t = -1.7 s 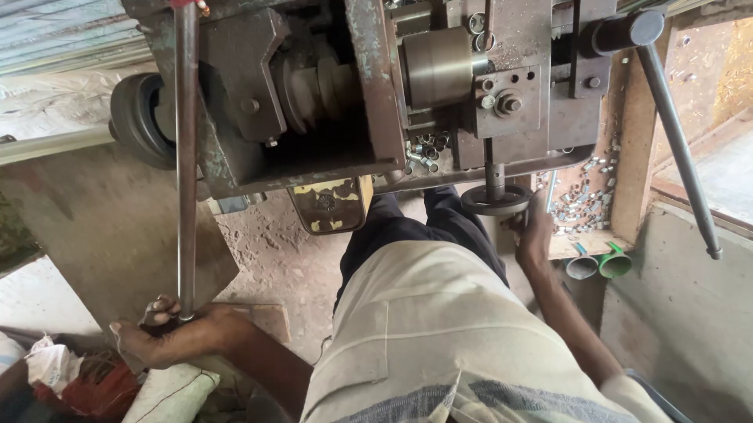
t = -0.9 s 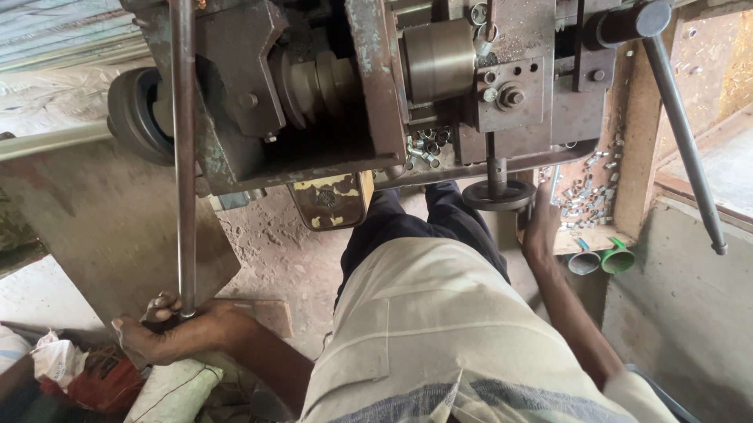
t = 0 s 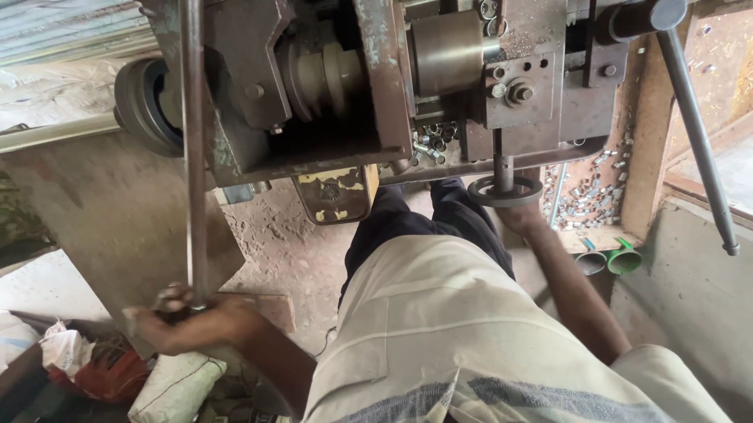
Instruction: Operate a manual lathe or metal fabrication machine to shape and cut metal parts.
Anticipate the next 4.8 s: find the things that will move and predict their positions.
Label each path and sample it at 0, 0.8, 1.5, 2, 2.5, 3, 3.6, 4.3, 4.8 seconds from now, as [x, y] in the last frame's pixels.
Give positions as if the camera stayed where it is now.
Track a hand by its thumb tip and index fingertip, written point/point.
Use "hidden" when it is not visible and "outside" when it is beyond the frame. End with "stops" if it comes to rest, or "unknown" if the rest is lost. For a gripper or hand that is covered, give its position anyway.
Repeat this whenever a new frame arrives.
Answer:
left hand: [135, 320]/[156, 308] [127, 315]/[152, 311] [131, 319]/[141, 302] [134, 317]/[150, 308] [138, 328]/[131, 300] [131, 316]/[145, 303] [131, 316]/[153, 309] [134, 324]/[146, 308] [132, 320]/[134, 302]
right hand: [495, 196]/[489, 193] [556, 183]/[523, 187] [532, 189]/[509, 201] [488, 218]/[479, 227] [484, 224]/[475, 226] [524, 200]/[504, 217] [562, 181]/[523, 187] [520, 216]/[507, 228] [484, 214]/[477, 210]

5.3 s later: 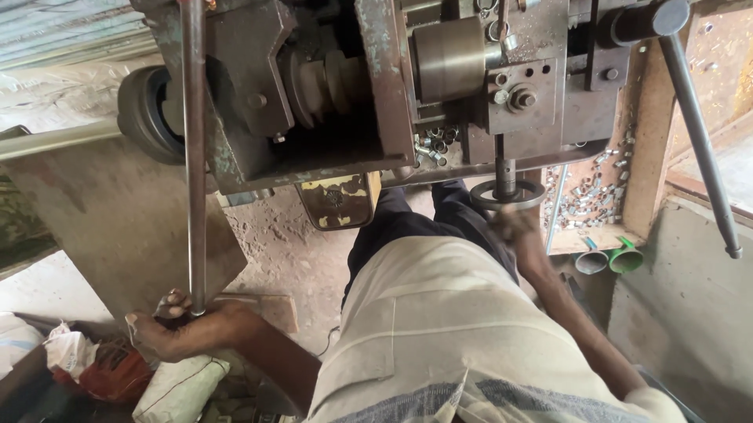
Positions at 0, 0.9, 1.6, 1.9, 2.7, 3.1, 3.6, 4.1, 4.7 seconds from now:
left hand: [137, 323]/[146, 309] [139, 324]/[143, 307] [157, 327]/[148, 305] [134, 318]/[143, 306] [134, 322]/[149, 308] [136, 323]/[149, 310] [139, 320]/[149, 310] [189, 303]/[162, 314] [139, 321]/[145, 305]
right hand: [505, 211]/[494, 219] [565, 180]/[525, 188] [466, 208]/[471, 222] [486, 210]/[483, 197] [566, 183]/[527, 185] [560, 180]/[522, 187] [501, 199]/[496, 205] [492, 201]/[487, 197] [477, 213]/[474, 217]

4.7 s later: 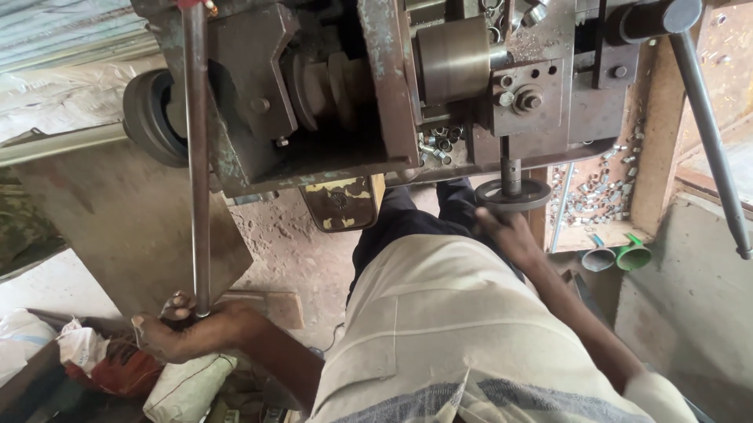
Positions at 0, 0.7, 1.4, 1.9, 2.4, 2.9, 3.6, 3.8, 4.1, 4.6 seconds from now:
left hand: [144, 325]/[150, 308] [141, 327]/[147, 313] [141, 325]/[157, 316] [140, 332]/[144, 312] [158, 329]/[143, 314] [168, 317]/[142, 318] [146, 334]/[143, 310] [141, 328]/[149, 313] [186, 308]/[163, 312] [166, 317]/[141, 321]
right hand: [481, 212]/[478, 215] [563, 173]/[523, 179] [532, 212]/[520, 214] [497, 203]/[493, 197] [483, 215]/[483, 216] [573, 179]/[538, 191] [478, 193]/[475, 211] [532, 196]/[523, 195] [485, 204]/[485, 194] [532, 202]/[524, 203]

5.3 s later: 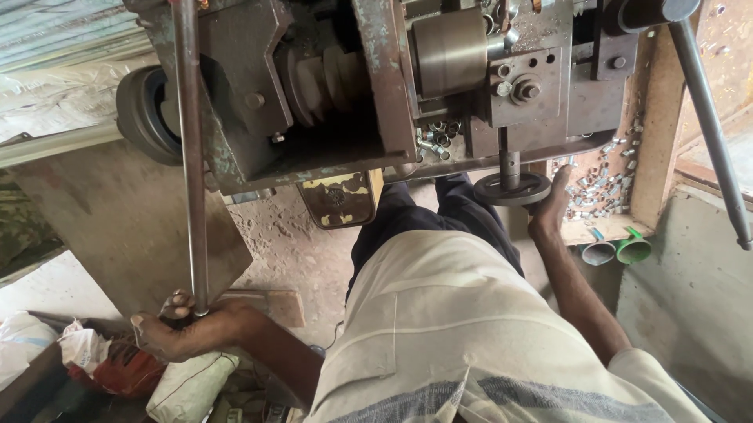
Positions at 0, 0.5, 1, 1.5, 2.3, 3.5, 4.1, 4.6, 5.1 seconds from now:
left hand: [141, 322]/[150, 308] [144, 319]/[152, 306] [159, 322]/[162, 305] [143, 320]/[152, 305] [166, 325]/[148, 311] [168, 326]/[157, 306] [141, 327]/[151, 312] [149, 325]/[152, 309] [155, 335]/[148, 311]
right hand: [572, 171]/[530, 178] [537, 186]/[518, 203] [492, 216]/[487, 228] [493, 210]/[482, 222] [571, 173]/[533, 179] [473, 202]/[480, 217] [525, 195]/[518, 189] [575, 177]/[543, 181] [569, 173]/[529, 180]

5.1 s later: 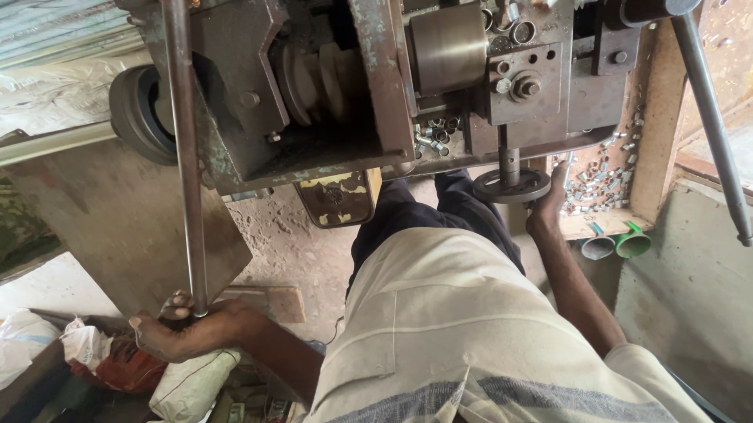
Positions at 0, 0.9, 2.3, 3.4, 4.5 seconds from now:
left hand: [152, 335]/[144, 311] [186, 309]/[164, 322] [145, 330]/[140, 311] [184, 303]/[156, 317] [140, 324]/[143, 306]
right hand: [567, 167]/[527, 175] [498, 196]/[493, 183] [566, 167]/[525, 174] [492, 193]/[488, 186] [569, 168]/[525, 174]

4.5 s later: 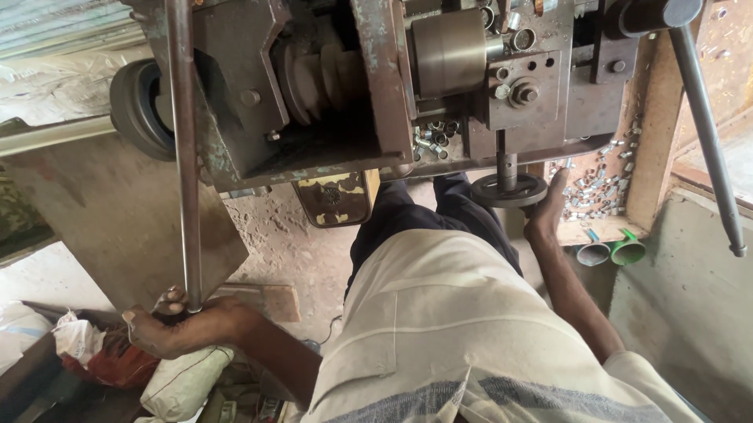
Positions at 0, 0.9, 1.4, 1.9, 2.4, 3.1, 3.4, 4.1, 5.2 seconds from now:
left hand: [138, 322]/[141, 303] [138, 317]/[145, 302] [183, 305]/[157, 310] [137, 324]/[140, 302] [136, 317]/[145, 304] [135, 323]/[144, 307] [138, 320]/[146, 305] [136, 319]/[137, 300] [142, 330]/[144, 304]
right hand: [568, 174]/[525, 178] [507, 191]/[506, 193] [501, 196]/[495, 190] [493, 198]/[491, 193] [569, 177]/[526, 180] [521, 188]/[505, 200] [526, 194]/[521, 193] [487, 218]/[478, 217] [563, 173]/[525, 178]

